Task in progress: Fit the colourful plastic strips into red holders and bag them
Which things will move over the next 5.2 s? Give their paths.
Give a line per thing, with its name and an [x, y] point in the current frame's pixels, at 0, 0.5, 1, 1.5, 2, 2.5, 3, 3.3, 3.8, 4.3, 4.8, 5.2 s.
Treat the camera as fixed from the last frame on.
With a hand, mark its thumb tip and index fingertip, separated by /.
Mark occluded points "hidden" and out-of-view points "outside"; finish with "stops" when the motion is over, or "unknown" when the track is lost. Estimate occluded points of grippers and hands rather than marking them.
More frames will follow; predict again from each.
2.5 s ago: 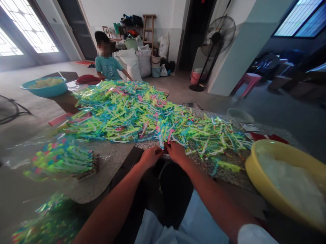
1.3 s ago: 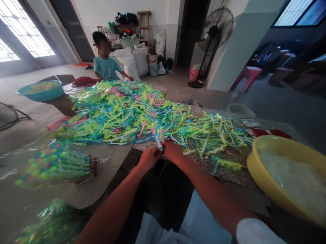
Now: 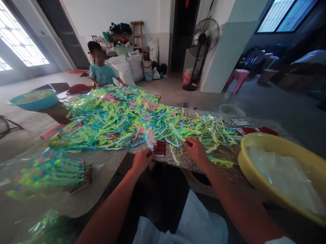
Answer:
pale green plastic strip: [178, 135] [168, 139] [161, 140] hidden hidden hidden hidden hidden hidden hidden hidden hidden
blue plastic strip: hidden hidden hidden hidden hidden [170, 144] [173, 139] [168, 143] [160, 142] hidden hidden hidden
left hand: [153, 154]/[151, 155] [154, 157]/[154, 155] [155, 157]/[155, 155] [155, 157]/[154, 156] [154, 156]/[153, 155] [155, 156]/[154, 155] [155, 157]/[155, 155] [155, 157]/[155, 155] [155, 157]/[155, 155] [155, 156]/[153, 155] [148, 155]/[145, 156] [150, 158]/[147, 158]
right hand: [184, 143]/[184, 140] [160, 149]/[160, 152] [158, 151]/[160, 151] [158, 152]/[158, 152] [181, 144]/[183, 147] [174, 145]/[178, 150] [164, 151]/[164, 152] [160, 153]/[160, 151] [158, 154]/[160, 152] [159, 155]/[160, 153] [186, 147]/[186, 148] [171, 143]/[172, 145]

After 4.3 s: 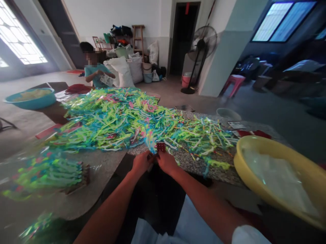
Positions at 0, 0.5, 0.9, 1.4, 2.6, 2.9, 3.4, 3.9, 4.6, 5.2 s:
red holder with colourful strips: [157, 147] [154, 151] [155, 152] [156, 154] [156, 154] [156, 154] [157, 153] [157, 153] [156, 153] [157, 156]
pale green plastic strip: hidden hidden [174, 131] [168, 133] [159, 134] [158, 134] hidden hidden hidden hidden
left hand: [154, 157]/[152, 156] [147, 156]/[144, 157] [149, 159]/[146, 159] [151, 159]/[146, 160] [151, 160]/[148, 160] [151, 160]/[148, 160] [152, 159]/[148, 160] [151, 159]/[147, 160] [150, 159]/[146, 159] [150, 162]/[147, 163]
right hand: [158, 156]/[159, 155] [185, 148]/[185, 150] [170, 144]/[171, 146] [160, 145]/[161, 148] [158, 145]/[160, 146] [158, 146]/[159, 146] [177, 145]/[176, 144] [177, 152]/[178, 157] [179, 150]/[179, 151] [204, 168]/[205, 165]

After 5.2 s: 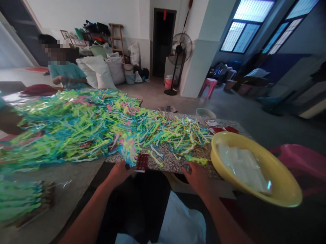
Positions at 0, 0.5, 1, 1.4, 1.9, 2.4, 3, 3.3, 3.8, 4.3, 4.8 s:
red holder with colourful strips: [139, 161] [138, 161] [134, 157] [137, 158] [140, 162] [141, 160] stops
white plastic strip: hidden hidden hidden hidden hidden [165, 139] [150, 151] hidden hidden hidden hidden
light blue plastic strip: hidden hidden hidden hidden hidden hidden [168, 133] [159, 143] [159, 134] [152, 136] [147, 142]
left hand: [132, 169]/[129, 170] [130, 169]/[128, 171] [129, 165]/[126, 169] [131, 167]/[129, 167] [131, 169]/[133, 164] [132, 169]/[130, 170] [135, 169]/[132, 168] [136, 170]/[135, 165] [135, 170]/[134, 166] [136, 171]/[135, 168] [136, 171]/[134, 169]
right hand: [185, 167]/[186, 164] [152, 158]/[151, 153] [142, 149]/[139, 147] [167, 128]/[165, 128] [167, 128]/[166, 126] [170, 151]/[170, 148] [164, 149]/[165, 152] [152, 155]/[150, 155] [159, 146]/[158, 147] [148, 150]/[148, 150] [146, 155]/[147, 155]

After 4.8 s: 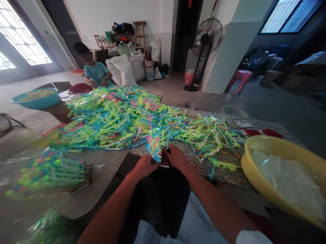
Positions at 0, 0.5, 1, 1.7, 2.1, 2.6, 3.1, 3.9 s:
lime green plastic strip: hidden hidden hidden hidden hidden [187, 137] [184, 139] [168, 144]
right hand: [166, 151]/[167, 151] [165, 151]/[167, 151] [166, 151]/[167, 152] [165, 152]/[165, 153] [179, 127]/[177, 126] [185, 125]/[182, 124] [173, 148]/[172, 148] [165, 153]/[165, 153]

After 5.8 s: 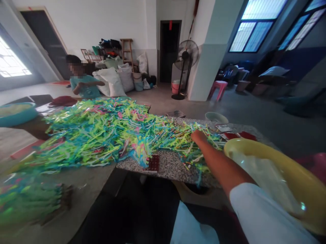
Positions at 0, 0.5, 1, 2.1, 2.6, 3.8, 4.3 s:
white and blue plastic strip: [193, 128] [186, 126] [159, 153] hidden hidden hidden hidden
right hand: [193, 135]/[193, 136] [188, 132]/[189, 136] [160, 157]/[162, 160] [150, 162]/[153, 161] [151, 162]/[153, 160] [202, 135]/[202, 133] [185, 128]/[183, 124]

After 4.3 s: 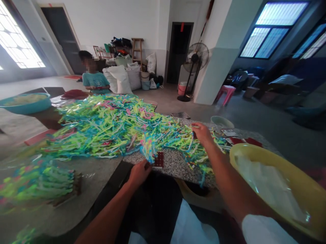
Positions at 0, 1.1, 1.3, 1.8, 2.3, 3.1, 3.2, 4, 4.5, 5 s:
blue and white plastic strip: [193, 134] [168, 151] [161, 149] hidden hidden hidden hidden hidden hidden hidden
right hand: [192, 129]/[190, 125] [158, 162]/[158, 162] [157, 162]/[157, 158] [156, 163]/[157, 158] [201, 135]/[200, 135] unknown

